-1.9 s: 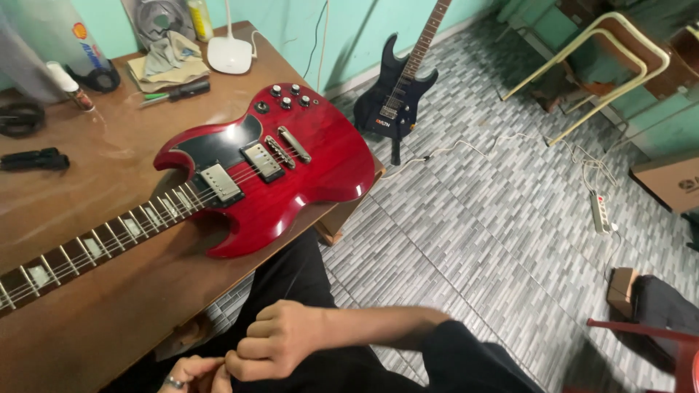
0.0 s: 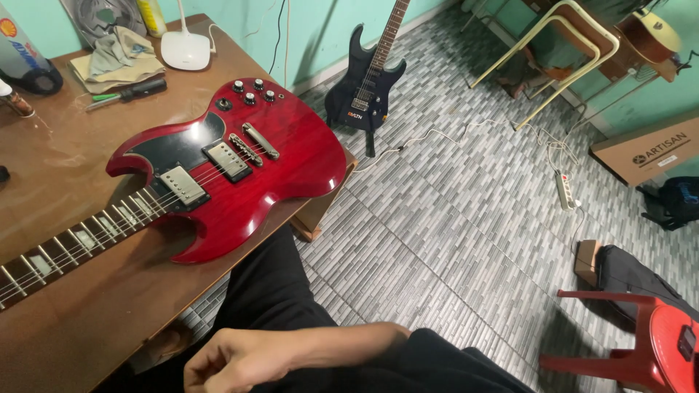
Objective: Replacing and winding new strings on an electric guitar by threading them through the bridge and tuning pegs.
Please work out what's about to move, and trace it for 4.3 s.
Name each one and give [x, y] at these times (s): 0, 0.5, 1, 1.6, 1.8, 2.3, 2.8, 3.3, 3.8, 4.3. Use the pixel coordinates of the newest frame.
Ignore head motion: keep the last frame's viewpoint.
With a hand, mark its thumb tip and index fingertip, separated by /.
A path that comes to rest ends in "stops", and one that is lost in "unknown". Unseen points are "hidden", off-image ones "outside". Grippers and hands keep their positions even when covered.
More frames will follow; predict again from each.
thin coiled metal guitar string: hidden hidden hidden [178, 381] [177, 382] [182, 389] outside outside outside outside
right hand: outside outside outside/[209, 391] [193, 371]/[199, 376] [190, 375]/[198, 379] [190, 378]/[204, 380] [196, 385]/[209, 381] [179, 376]/[174, 382] [178, 385]/[174, 392] outside

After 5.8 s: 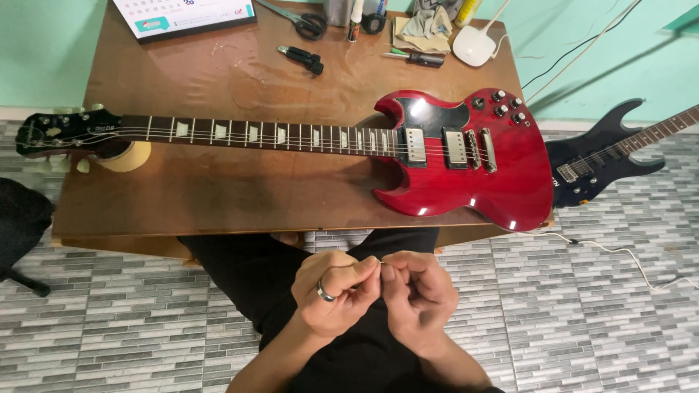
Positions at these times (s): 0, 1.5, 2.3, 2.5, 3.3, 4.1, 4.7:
thin coiled metal guitar string: [381, 263] [359, 238] [372, 236] [372, 233] [369, 214] [355, 233] [364, 233]
left hand: [378, 266]/[371, 261] [348, 247]/[372, 260] [370, 248]/[378, 240] [348, 232]/[358, 230] [359, 205]/[364, 209] [339, 220]/[342, 211] [365, 235]/[356, 246]
right hand: [387, 268]/[386, 267] [368, 237]/[362, 236] [376, 232]/[370, 233] [385, 233]/[379, 231] [391, 243]/[395, 233] [367, 235]/[359, 227] [368, 232]/[359, 226]

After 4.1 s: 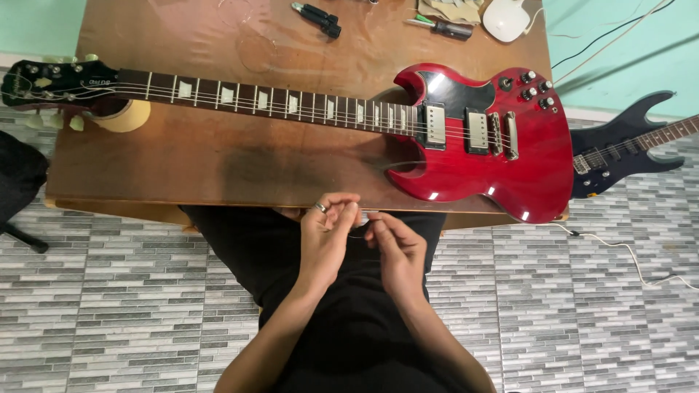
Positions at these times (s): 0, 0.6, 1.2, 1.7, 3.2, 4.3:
thin coiled metal guitar string: [366, 218] [376, 220] [373, 218] [356, 236] [405, 217] [392, 198]
left hand: [350, 203]/[354, 194] [377, 222]/[366, 233] [367, 214]/[370, 209] [366, 232]/[367, 231] [394, 205]/[392, 217] [398, 208]/[401, 195]
right hand: [378, 221]/[370, 212] [381, 219]/[371, 212] [382, 217]/[371, 210] [383, 219]/[374, 221] [423, 238]/[417, 236] [388, 178]/[382, 175]

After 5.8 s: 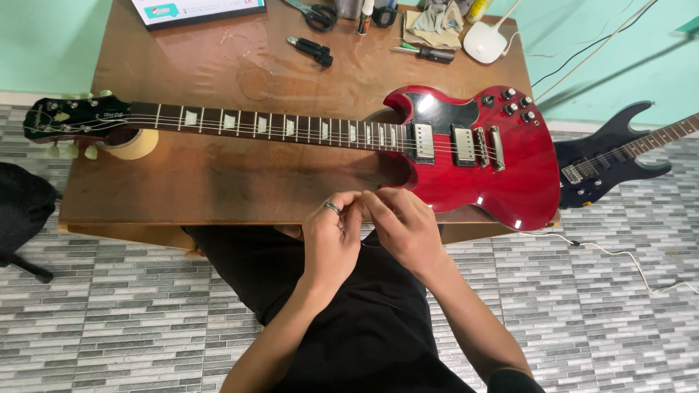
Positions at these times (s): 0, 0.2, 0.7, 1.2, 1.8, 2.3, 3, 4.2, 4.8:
thin coiled metal guitar string: [364, 207] [365, 208] [372, 200] [384, 200] [372, 221] [375, 207] [379, 209] [381, 233] [374, 227]
left hand: [361, 200]/[366, 197] [359, 203]/[364, 194] [357, 201]/[364, 198] [426, 277]/[414, 240] [361, 217]/[362, 219] [358, 196]/[354, 188] [368, 205]/[369, 197] [375, 218]/[378, 212] [361, 215]/[364, 218]
right hand: [374, 200]/[365, 194] [375, 200]/[367, 197] [389, 196]/[382, 186] [391, 182]/[388, 174] [401, 188]/[395, 182] [397, 202]/[394, 190] [384, 206]/[381, 202] [390, 208]/[383, 218] [386, 212]/[382, 209]

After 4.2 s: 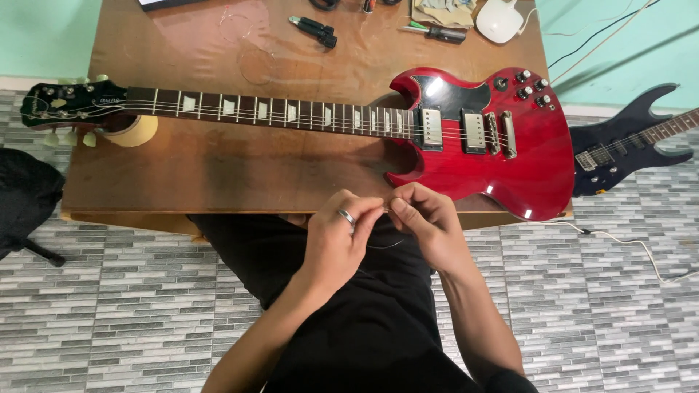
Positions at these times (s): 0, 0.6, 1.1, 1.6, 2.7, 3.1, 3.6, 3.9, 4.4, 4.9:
thin coiled metal guitar string: [384, 224] [377, 218] [371, 223] [381, 209] [384, 214] [381, 212] [377, 209] [374, 217] [365, 239] [367, 235]
left hand: [379, 209]/[381, 202] [364, 204]/[367, 208] [365, 200]/[369, 204] [373, 202]/[375, 202] [378, 217]/[379, 212] [376, 208]/[378, 207] [367, 207]/[366, 204] [364, 208]/[362, 204] [366, 226]/[362, 230] [366, 223]/[362, 225]
right hand: [394, 198]/[387, 208] [391, 202]/[386, 199] [385, 212]/[387, 193] [381, 204]/[385, 199] [399, 200]/[394, 206] [384, 202]/[401, 198] [381, 204]/[387, 198] [382, 212]/[382, 210] [390, 240]/[381, 235] [386, 227]/[379, 224]

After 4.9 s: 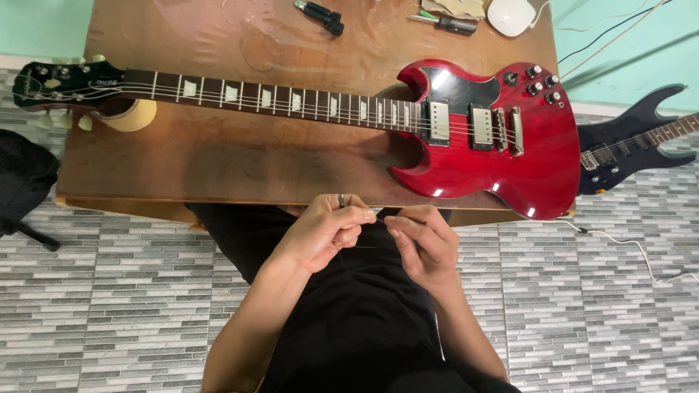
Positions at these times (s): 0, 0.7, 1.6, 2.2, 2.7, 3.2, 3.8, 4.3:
thin coiled metal guitar string: [374, 230] [377, 240] [386, 202] [343, 180] [343, 180] [360, 188] [374, 220] [348, 177]
left hand: [372, 218]/[369, 220] [382, 230]/[379, 229] [375, 207]/[384, 221] [302, 154]/[316, 161] [331, 179]/[341, 185] [339, 174]/[348, 189] [363, 202]/[366, 223] [320, 162]/[329, 169]
right hand: [394, 224]/[387, 220] [398, 223]/[393, 232] [406, 188]/[401, 193] [394, 194]/[392, 201] [359, 192]/[350, 169] [344, 211]/[356, 204] [386, 197]/[381, 207] [366, 205]/[359, 192]

